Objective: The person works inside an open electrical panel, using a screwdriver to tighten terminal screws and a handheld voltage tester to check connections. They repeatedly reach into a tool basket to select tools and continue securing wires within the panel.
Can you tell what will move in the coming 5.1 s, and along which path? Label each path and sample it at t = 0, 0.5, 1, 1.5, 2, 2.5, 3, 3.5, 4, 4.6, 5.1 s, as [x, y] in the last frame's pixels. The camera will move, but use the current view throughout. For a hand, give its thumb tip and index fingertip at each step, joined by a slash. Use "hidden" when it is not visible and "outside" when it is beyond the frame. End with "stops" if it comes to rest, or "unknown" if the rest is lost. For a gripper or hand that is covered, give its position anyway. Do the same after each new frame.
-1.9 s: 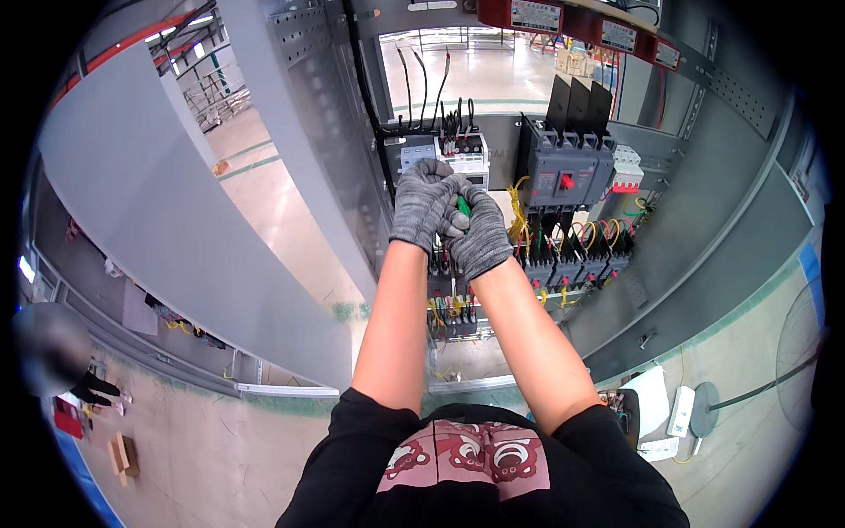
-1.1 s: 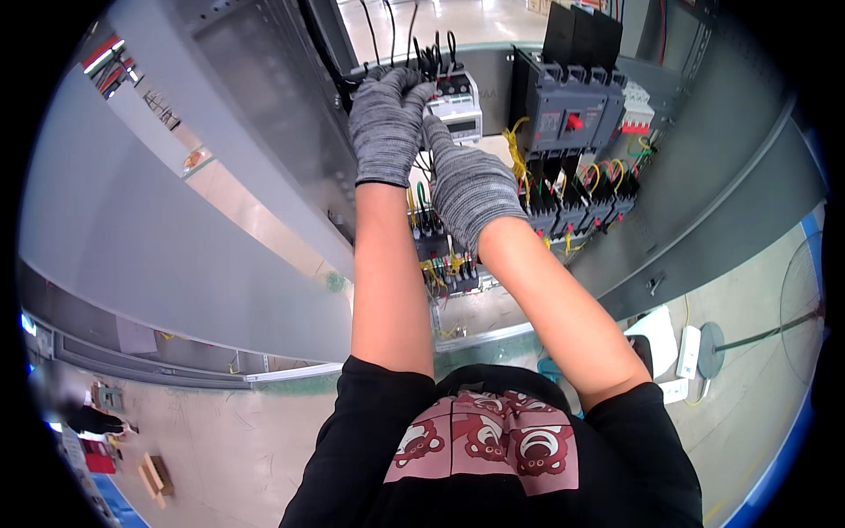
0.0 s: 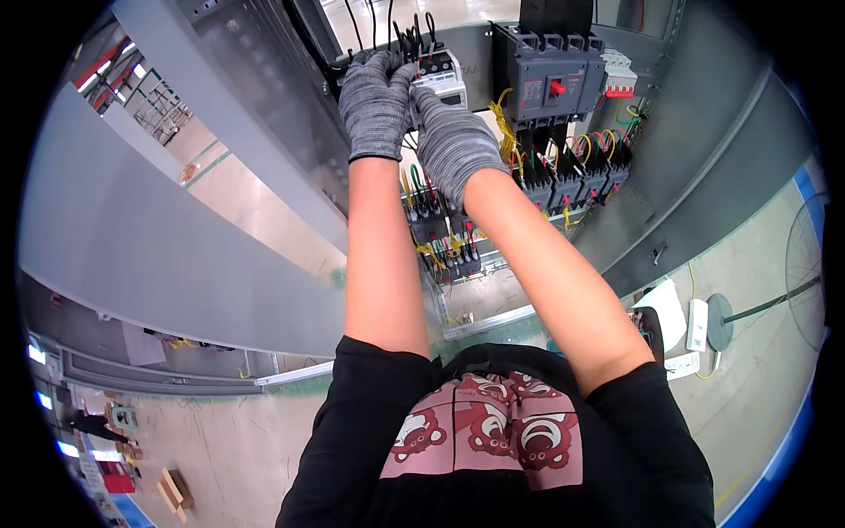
green-handled screwdriver: [417, 95] [423, 115] [436, 119] [423, 106] [428, 110] [420, 106] [427, 118] [432, 128] [434, 126] [442, 112] [443, 111]
left hand: [412, 67]/[395, 63] [407, 67]/[389, 64] [419, 93]/[425, 106] [397, 73]/[391, 76] [409, 65]/[391, 63] [404, 68]/[387, 64] [409, 68]/[392, 66] [399, 107]/[407, 107] [421, 113]/[432, 125] [440, 108]/[452, 105] [437, 109]/[450, 101]
right hand: [428, 125]/[421, 96] [424, 98]/[416, 88] [434, 99]/[426, 102] [440, 146]/[435, 112] [429, 118]/[428, 100] [428, 126]/[429, 98] [435, 108]/[422, 100] [433, 114]/[418, 116] [429, 111]/[423, 118] [459, 155]/[463, 122] [457, 160]/[462, 128]

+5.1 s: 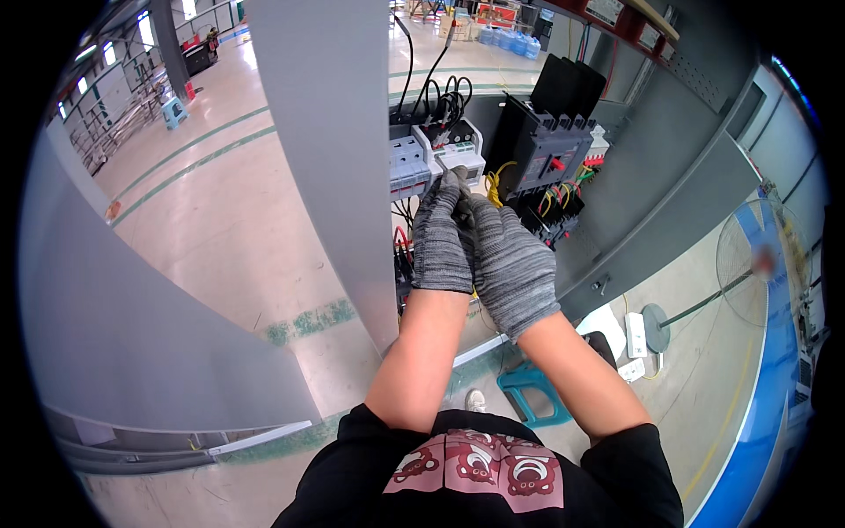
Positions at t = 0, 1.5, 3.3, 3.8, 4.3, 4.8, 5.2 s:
green-handled screwdriver: [457, 183] [461, 191] [460, 192] [450, 185] [445, 182] [438, 172] hidden
left hand: [447, 179]/[454, 169] [450, 186]/[458, 173] [443, 185]/[450, 178] [444, 182]/[456, 174] [398, 202]/[414, 195] [417, 188]/[434, 175] [402, 199]/[425, 189]
right hand: [476, 237]/[481, 204] [478, 211]/[479, 213] [473, 211]/[470, 211] [465, 211]/[470, 195] [463, 221]/[456, 179] [462, 219]/[455, 187] [430, 217]/[425, 201]

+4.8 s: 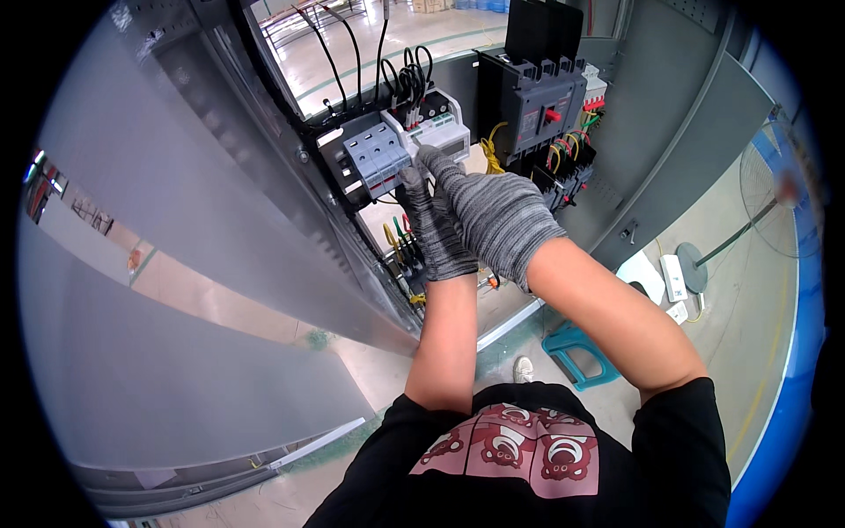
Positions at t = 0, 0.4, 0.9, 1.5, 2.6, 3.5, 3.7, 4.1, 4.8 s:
green-handled screwdriver: [422, 150] hidden hidden hidden [428, 150] [540, 211] [541, 239] [542, 249] [533, 270]
left hand: [407, 172]/[427, 152] [396, 186]/[422, 168] [434, 190]/[456, 175] [413, 174]/[438, 149] [415, 162]/[437, 131] [429, 181]/[412, 171] [388, 129]/[377, 121] [374, 127]/[371, 125] [378, 119]/[374, 119]
right hand: [458, 196]/[445, 162] [423, 201]/[416, 185] [456, 181]/[449, 158] [443, 190]/[431, 156] [452, 186]/[438, 153] [546, 215]/[524, 196] [548, 246]/[528, 227] [551, 257]/[530, 247] [542, 281]/[527, 269]

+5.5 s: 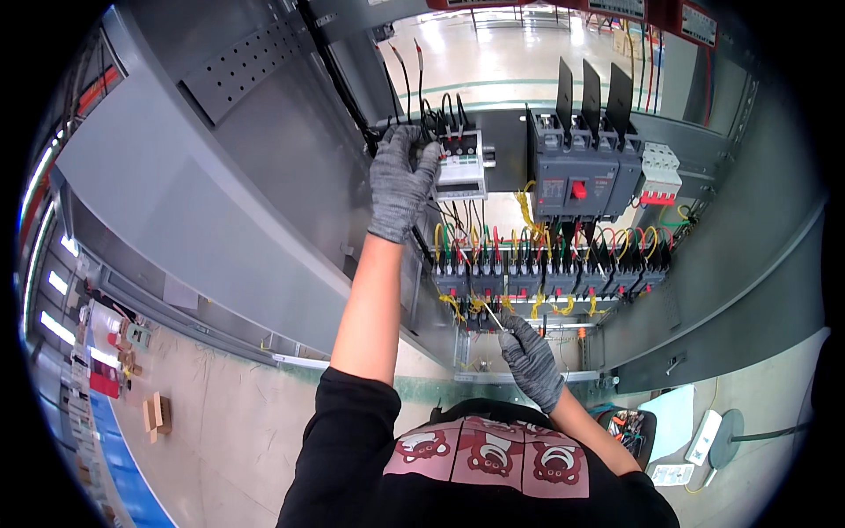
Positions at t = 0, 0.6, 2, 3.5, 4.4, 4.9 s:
green-handled screwdriver: [502, 329] [498, 330] [517, 371] hidden hidden hidden
dark gray electric screwdriver: hidden hidden hidden [611, 455] [524, 471] [455, 400]
left hand: [428, 145]/[422, 137] [436, 152]/[428, 141] outside/[615, 522] [709, 499]/[703, 510] [538, 463]/[556, 454] [454, 384]/[472, 348]
right hand: [504, 337]/[498, 322] [502, 339]/[497, 322] [519, 392]/[522, 371] [600, 464]/[607, 467] [530, 485]/[511, 469] [450, 418]/[451, 397]

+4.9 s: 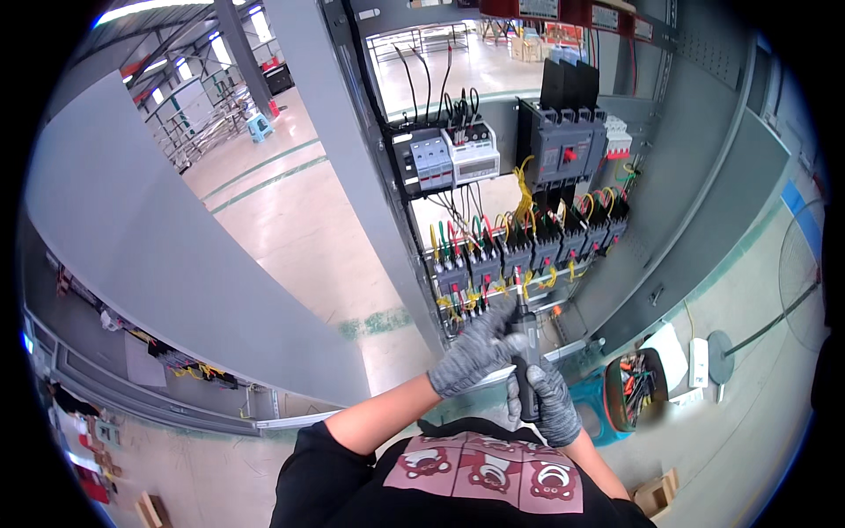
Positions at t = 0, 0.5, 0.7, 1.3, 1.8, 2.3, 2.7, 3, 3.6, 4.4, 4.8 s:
dark gray electric screwdriver: [526, 356] [535, 321] [547, 316] [546, 313] [524, 318] [530, 310] [527, 307] [529, 297] [488, 230] [470, 213] [471, 214]
black wire with red ferrule: [445, 78] [445, 78] [445, 78] [436, 92] [421, 103] [426, 105] stops
left hand: [522, 338]/[519, 306] [411, 123]/[396, 107] [421, 90]/[414, 76] [439, 61]/[446, 79] [424, 125]/[417, 123] [430, 129]/[427, 124] [434, 131]/[422, 130] [436, 126]/[424, 124] [440, 124]/[421, 126] [440, 123]/[419, 125] [433, 129]/[414, 126]
right hand: [532, 370]/[516, 359] [549, 331]/[521, 331] [563, 325]/[534, 328] [560, 319]/[532, 321] [539, 325]/[514, 329] [543, 316]/[518, 321] [541, 315]/[519, 318] [542, 305]/[517, 307] [502, 226]/[471, 238] [480, 201]/[455, 212] [481, 203]/[458, 213]

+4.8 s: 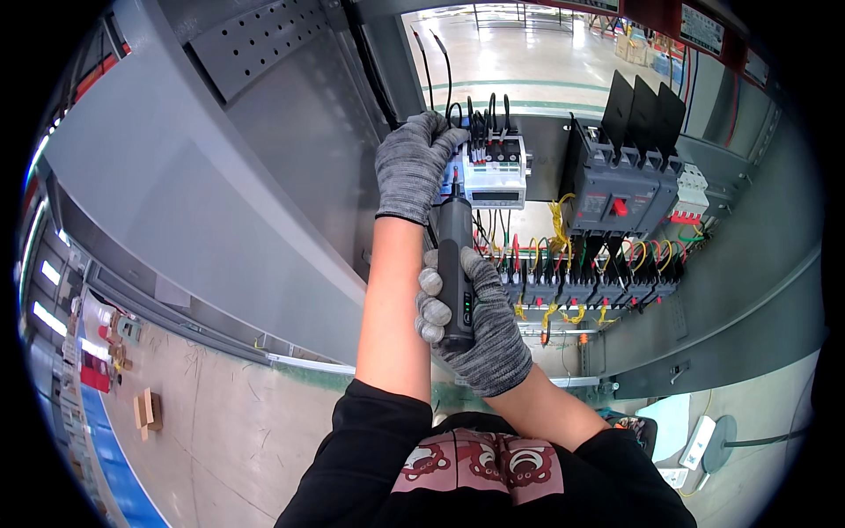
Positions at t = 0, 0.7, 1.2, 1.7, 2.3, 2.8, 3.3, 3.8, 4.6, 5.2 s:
dark gray electric screwdriver: [456, 264] [452, 259] [458, 258] [461, 260] [495, 318] [513, 327] [505, 320] [493, 309] [454, 267] [449, 263]
black wire with red ferrule: [449, 73] [449, 73] [449, 73] [449, 73] [437, 71] [444, 108] stops
left hand: [458, 135]/[440, 126] [458, 137]/[437, 129] [463, 138]/[440, 130] [454, 131]/[441, 129] [445, 62]/[440, 54] [437, 84]/[439, 82] [444, 125]/[437, 124] [435, 131]/[427, 125] [438, 140]/[425, 126] [440, 140]/[429, 129]
right hand: [473, 251]/[438, 260] [463, 248]/[435, 254] [463, 247]/[442, 244] [465, 248]/[444, 256] [503, 303]/[473, 311] [521, 325]/[490, 320] [511, 315]/[482, 310] [495, 311]/[473, 303] [456, 261]/[429, 267] [450, 255]/[425, 256]

